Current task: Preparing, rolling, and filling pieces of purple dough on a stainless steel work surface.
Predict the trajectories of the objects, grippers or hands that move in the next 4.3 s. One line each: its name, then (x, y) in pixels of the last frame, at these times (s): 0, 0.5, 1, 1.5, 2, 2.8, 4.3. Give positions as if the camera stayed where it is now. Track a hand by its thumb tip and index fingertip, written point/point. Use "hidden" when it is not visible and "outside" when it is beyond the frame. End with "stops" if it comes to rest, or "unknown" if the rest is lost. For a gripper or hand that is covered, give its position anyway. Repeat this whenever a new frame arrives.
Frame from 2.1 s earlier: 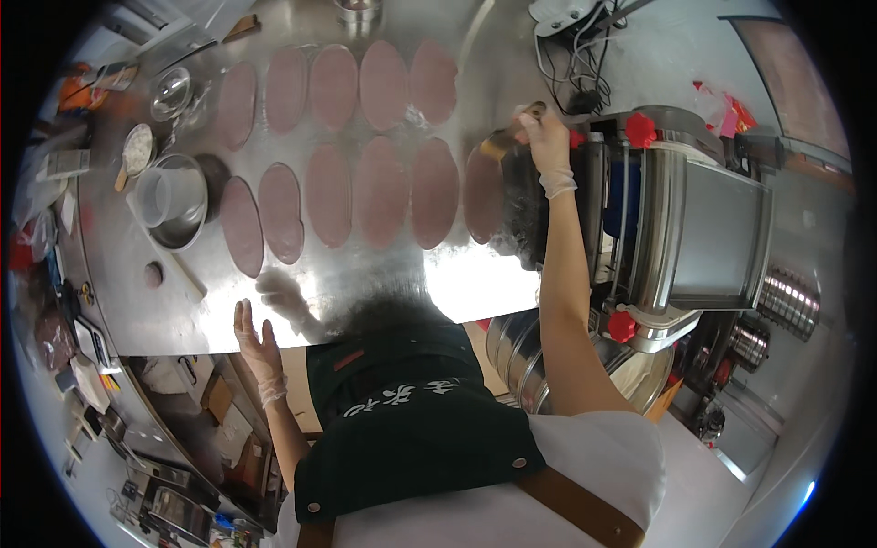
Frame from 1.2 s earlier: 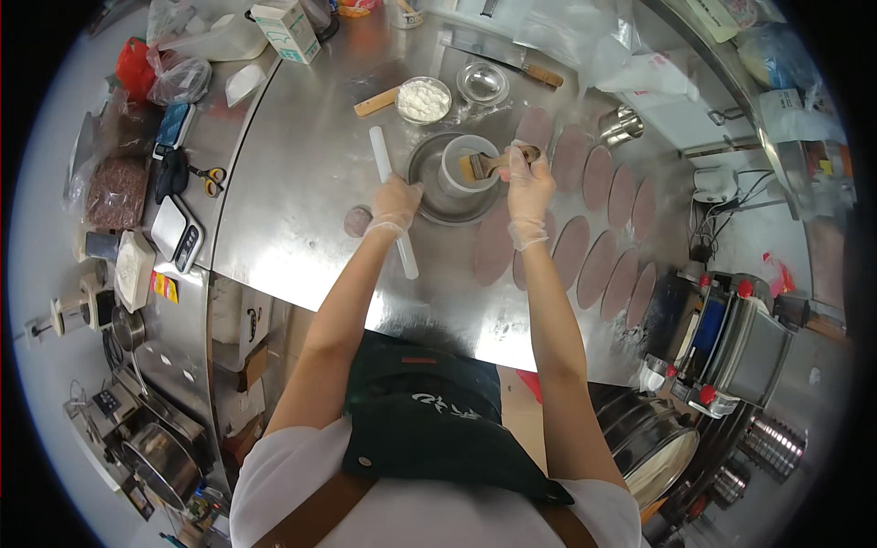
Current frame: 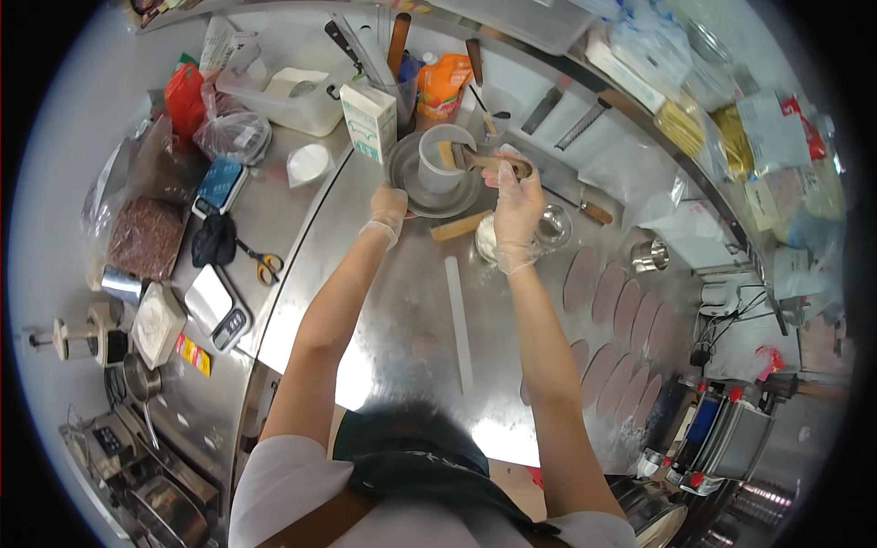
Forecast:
wooden pastry brush: (481, 160) (471, 132) hidden hidden hidden hidden hidden
large steel bowl: (433, 178) (433, 158) (429, 171) stops
translucent plastic cup: (444, 156) (441, 137) hidden hidden hidden hidden hidden
white rolling pin: (459, 325) (459, 325) (459, 325) (495, 360) (441, 365) (440, 344) (429, 380)
left hand: (402, 193)/(403, 188) (409, 181)/(406, 178) (399, 329)/(395, 322) (439, 354)/(435, 328) (424, 331)/(387, 294) (438, 306)/(423, 268) (408, 370)/(407, 338)
right hand: (505, 167)/(507, 153) (488, 131)/(489, 125) (469, 322)/(480, 310) (485, 402)/(499, 389) (469, 388)/(471, 367) (466, 336)/(487, 313) (454, 397)/(454, 376)

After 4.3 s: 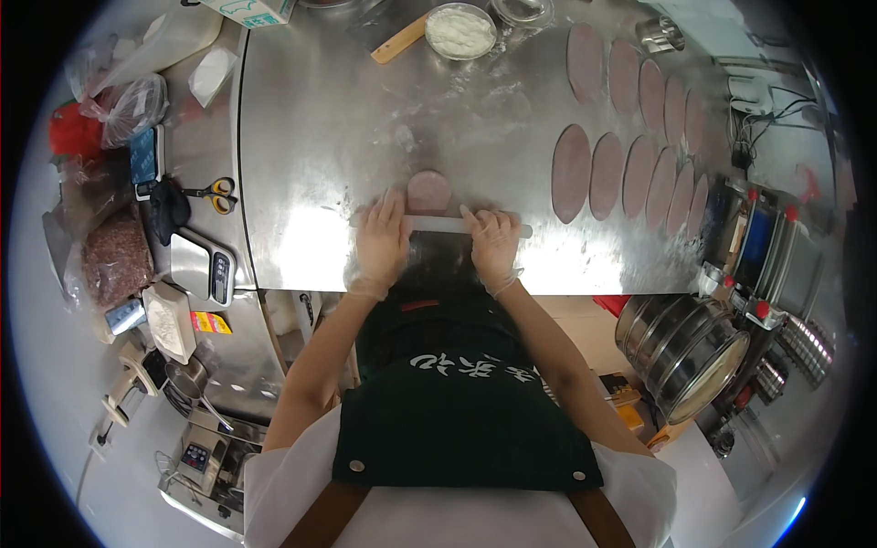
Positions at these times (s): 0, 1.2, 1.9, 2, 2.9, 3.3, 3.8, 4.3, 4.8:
white rolling pin: (440, 225) (443, 195) (437, 150) (436, 152) (438, 183) (444, 207) (439, 172) (435, 128) (443, 201)
purple dough piece: (429, 193) (432, 179) (433, 171) (433, 173) (436, 173) (433, 179) (435, 180) (437, 177) (436, 163)
left hand: (413, 223)/(395, 186) (416, 190)/(379, 157) (412, 133)/(367, 104) (412, 136)/(371, 105) (416, 158)/(381, 124) (421, 210)/(392, 172) (417, 174)/(384, 136) (409, 96)/(372, 62) (400, 206)/(391, 178)
right hand: (477, 235)/(467, 210) (472, 200)/(473, 168) (474, 134)/(498, 101) (476, 129)/(503, 100) (476, 151)/(496, 119) (470, 207)/(475, 174) (462, 175)/(479, 135) (473, 95)/(506, 66) (473, 209)/(472, 182)

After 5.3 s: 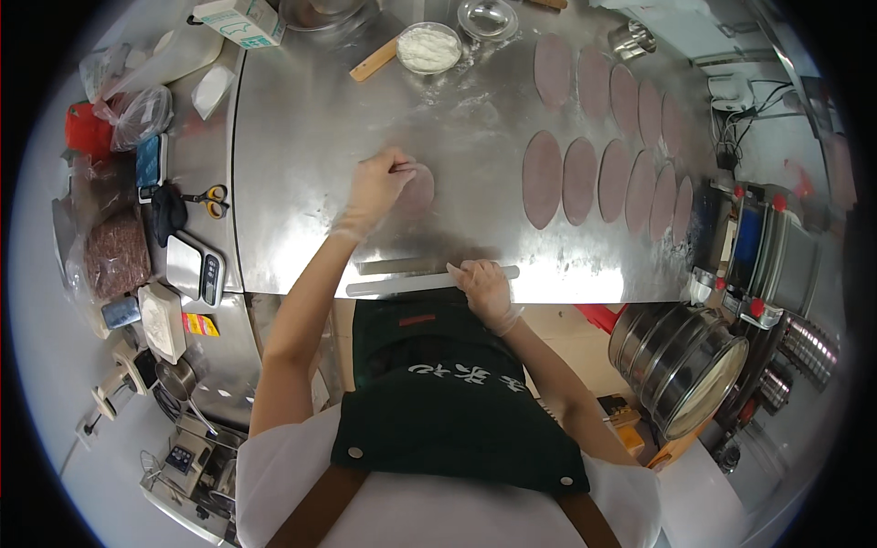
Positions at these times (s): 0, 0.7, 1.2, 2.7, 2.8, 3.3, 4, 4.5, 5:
white rolling pin: (432, 281) (429, 285) (417, 213) (419, 196) (419, 207) (419, 241) (442, 288) (448, 288) (432, 216)
purple dough piece: (415, 189) (417, 196) (414, 203) (417, 188) (418, 192) (417, 189) (416, 208) (444, 180) (439, 203)
left hand: (414, 172)/(407, 165) (430, 228)/(421, 180) (404, 214)/(370, 177) (388, 159)/(356, 127) (393, 172)/(364, 139) (392, 252)/(366, 219) (415, 175)/(416, 165) (446, 233)/(459, 214) (416, 222)/(385, 186)
right hand: (466, 283)/(454, 265) (464, 287)/(451, 272) (440, 217)/(447, 182) (458, 155)/(476, 123) (455, 159)/(472, 128) (452, 244)/(455, 214) (478, 300)/(465, 279) (485, 298)/(470, 278) (462, 228)/(461, 197)

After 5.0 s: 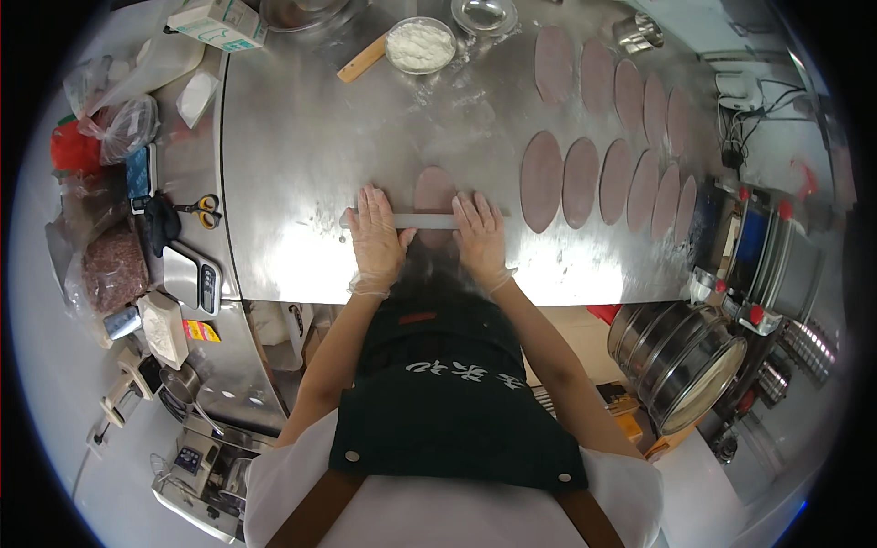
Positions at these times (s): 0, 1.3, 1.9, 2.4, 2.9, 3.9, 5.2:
white rolling pin: (428, 221) (424, 204) (423, 165) (431, 140) (438, 195) (432, 260) (431, 292)
purple dough piece: (434, 205) (435, 216) (435, 194) (436, 188) (433, 194) (434, 204) (303, 253)
left hand: (411, 226)/(378, 191) (413, 216)/(381, 176) (452, 229)/(449, 190) (456, 252)/(454, 210) (413, 157)/(383, 120) (416, 218)/(411, 191) (291, 265)/(285, 250)
right hand: (458, 232)/(456, 201) (461, 199)/(475, 168) (458, 177)/(463, 144) (458, 169)/(453, 139) (466, 160)/(478, 129) (473, 269)/(461, 247) (432, 221)/(413, 196)

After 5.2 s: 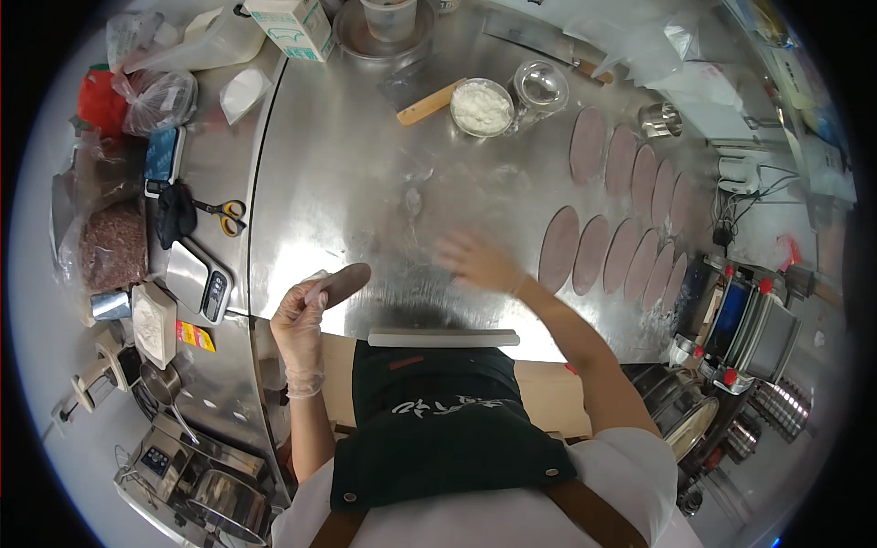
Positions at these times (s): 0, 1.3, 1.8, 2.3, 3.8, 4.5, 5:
white rolling pin: (444, 337) (438, 333) (448, 261) (456, 223) (444, 277) (442, 264) (461, 210)
purple dough piece: (341, 285) (457, 234) (446, 247) stops
left hand: (325, 293)/(321, 278) (471, 254)/(465, 212) (437, 249)/(410, 208) (446, 185)/(420, 144) (422, 263)/(402, 220) (405, 273)/(403, 240) (443, 178)/(416, 134)
right hand: (453, 271)/(440, 245) (467, 338)/(454, 317) (462, 271)/(473, 239) (479, 199)/(512, 171) (477, 267)/(493, 240) (476, 286)/(481, 257) (495, 195)/(519, 168)

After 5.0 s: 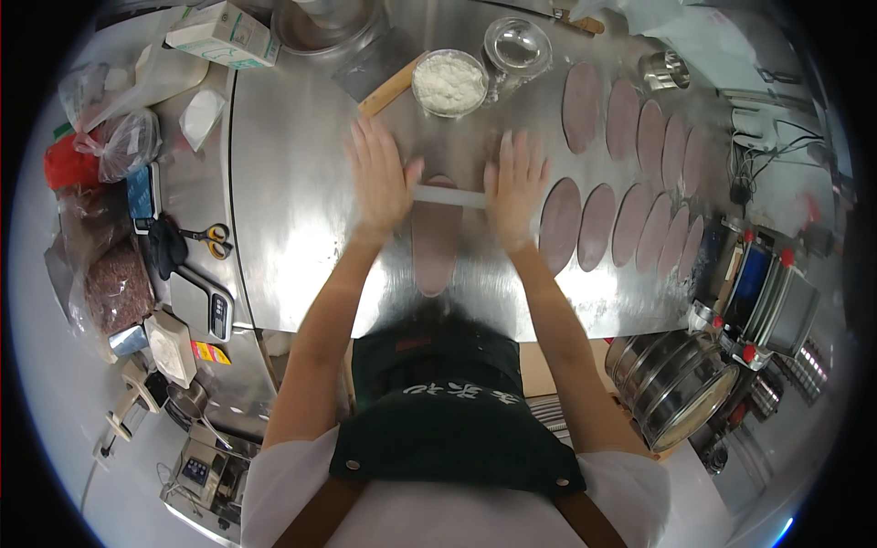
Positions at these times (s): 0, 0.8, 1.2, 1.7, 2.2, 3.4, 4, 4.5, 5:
wooden pastry brush: hidden hidden hidden outside outside (385, 2) (472, 201) (483, 157) (506, 84)
white rolling pin: (447, 196) (453, 143) (410, 162) (323, 154) stops
purple dough piece: (436, 236) (438, 211) (438, 234) stops
left hand: (423, 163)/(383, 122) (475, 253)/(460, 204) (426, 242)/(413, 204) (363, 259)/(351, 233) (341, 277)/(336, 258) (344, 284)/(346, 269) (342, 301)/(344, 288) (355, 301)/(357, 288) (354, 296)/(356, 283)
right hand: (484, 173)/(507, 141) (494, 190)/(507, 160) (447, 171)/(434, 141) outside outside (416, 14)/(410, 2) (497, 181)/(500, 182) (500, 163)/(499, 160) (549, 86)/(546, 79)

